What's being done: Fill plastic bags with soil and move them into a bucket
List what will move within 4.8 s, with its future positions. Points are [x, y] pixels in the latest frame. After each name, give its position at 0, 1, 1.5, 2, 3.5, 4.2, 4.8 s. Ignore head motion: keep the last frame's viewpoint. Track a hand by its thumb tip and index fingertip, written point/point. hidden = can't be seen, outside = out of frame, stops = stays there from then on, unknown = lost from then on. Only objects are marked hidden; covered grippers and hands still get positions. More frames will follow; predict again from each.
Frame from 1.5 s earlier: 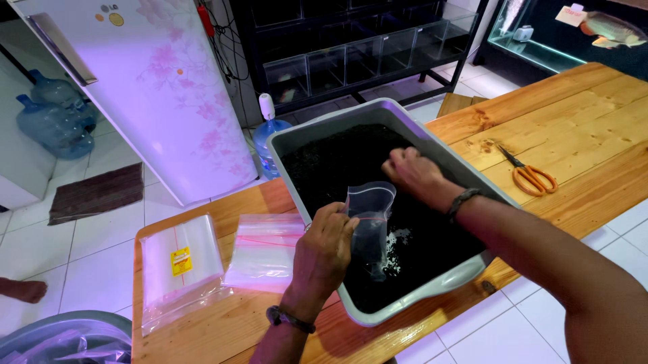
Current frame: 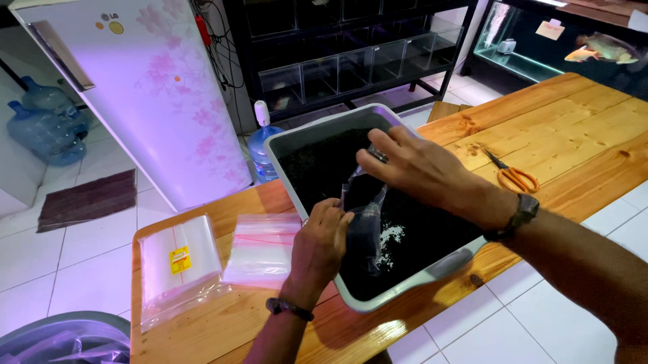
clear plastic scoop cup: [366, 180] [354, 179] [351, 179] [372, 165] hidden [369, 170] [384, 177]
right hand: [377, 163]/[360, 152] [355, 211]/[352, 198] [362, 201]/[354, 169] [395, 164]/[368, 139] [354, 210]/[346, 185] [393, 161]/[366, 145] [400, 165]/[384, 158]

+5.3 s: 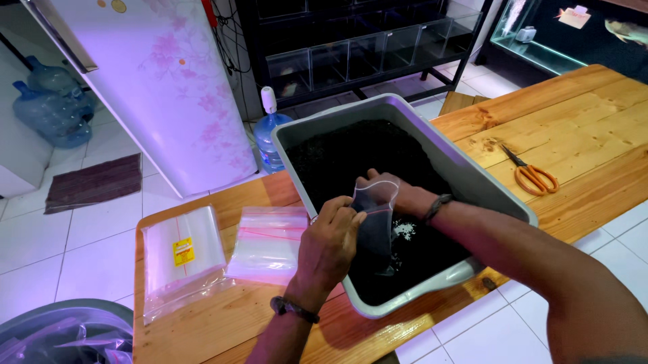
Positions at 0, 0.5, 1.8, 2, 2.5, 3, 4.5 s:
clear zip bag with red seal: [375, 226] [374, 228] [375, 225] [376, 225] [375, 220] [382, 201] [268, 248]
clear plastic scoop cup: [374, 170] [354, 169] [431, 187] [419, 230] [408, 243] stops
left hand: [365, 213]/[356, 218] [365, 213]/[356, 218] [365, 212]/[358, 217] [367, 211]/[358, 217] [370, 191]/[352, 179] [352, 154]/[356, 153] [195, 204]/[165, 173]
right hand: [368, 202]/[360, 188] [361, 194]/[357, 160] [459, 193]/[446, 167] [445, 241]/[423, 185] [383, 221]/[383, 216] [415, 188]/[414, 187] [301, 169]/[306, 173]

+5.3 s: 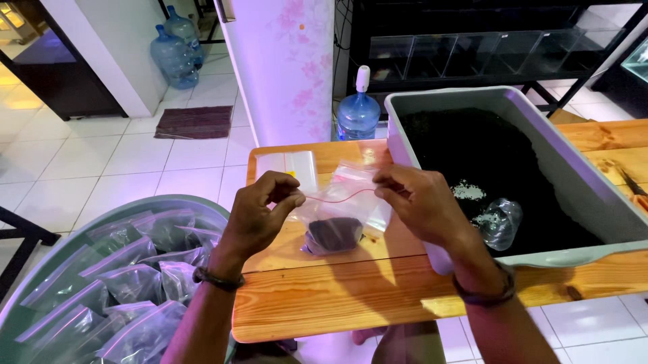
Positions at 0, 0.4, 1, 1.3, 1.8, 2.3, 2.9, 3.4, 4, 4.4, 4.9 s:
clear zip bag with red seal: [335, 219] [334, 221] [334, 229] [336, 228] [336, 229] [336, 224] [337, 226] [340, 222] [309, 224] [156, 298] outside
left hand: [301, 197]/[297, 183] [301, 203]/[295, 189] [324, 211]/[311, 181] [325, 205]/[315, 180] [336, 201]/[326, 177] [291, 197]/[273, 169] [338, 198]/[324, 168] [329, 198]/[310, 169] [282, 230]/[283, 225] [123, 307]/[121, 304] outside
right hand: [377, 192]/[372, 179] [380, 192]/[379, 188] [355, 203]/[356, 195] [351, 200]/[348, 185] [343, 200]/[338, 194] [351, 194]/[346, 192] [361, 197]/[358, 192] [382, 207]/[394, 183] [342, 204]/[339, 205] [196, 263]/[198, 268] [98, 362]/outside

